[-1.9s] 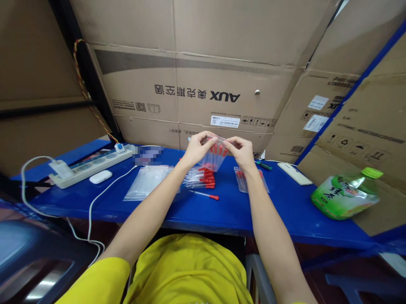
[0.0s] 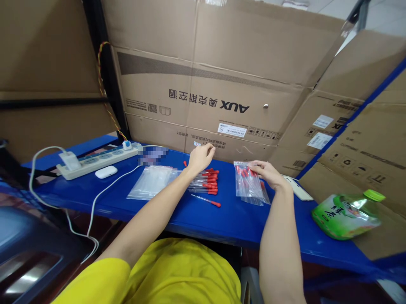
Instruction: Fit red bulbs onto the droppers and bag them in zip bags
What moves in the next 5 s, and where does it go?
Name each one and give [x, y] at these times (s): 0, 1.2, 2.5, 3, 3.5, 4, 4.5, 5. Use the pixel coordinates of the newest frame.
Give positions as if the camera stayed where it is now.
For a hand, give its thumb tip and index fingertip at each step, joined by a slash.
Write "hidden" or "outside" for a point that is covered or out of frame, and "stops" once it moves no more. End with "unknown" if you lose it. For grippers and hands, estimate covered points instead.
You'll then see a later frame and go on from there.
clear zip bag filled with red-bulb droppers: [248, 180] [253, 190] stops
empty clear zip bag: hidden [167, 182] [215, 156] [214, 156] [210, 154] [202, 151] [206, 154] [204, 156]
left hand: [214, 149]/[215, 152] [173, 171]/[172, 166] [217, 152]/[213, 164] [213, 150]/[213, 158] [216, 152]/[213, 155] [217, 153]/[213, 160] [216, 157]/[212, 164] [216, 160]/[211, 166]
right hand: [247, 168]/[247, 167] [213, 165]/[212, 166] [219, 160]/[215, 164] [219, 161]/[213, 164] [215, 164]/[212, 160] [216, 158]/[215, 158] [217, 158]/[215, 161] [219, 162]/[221, 154]

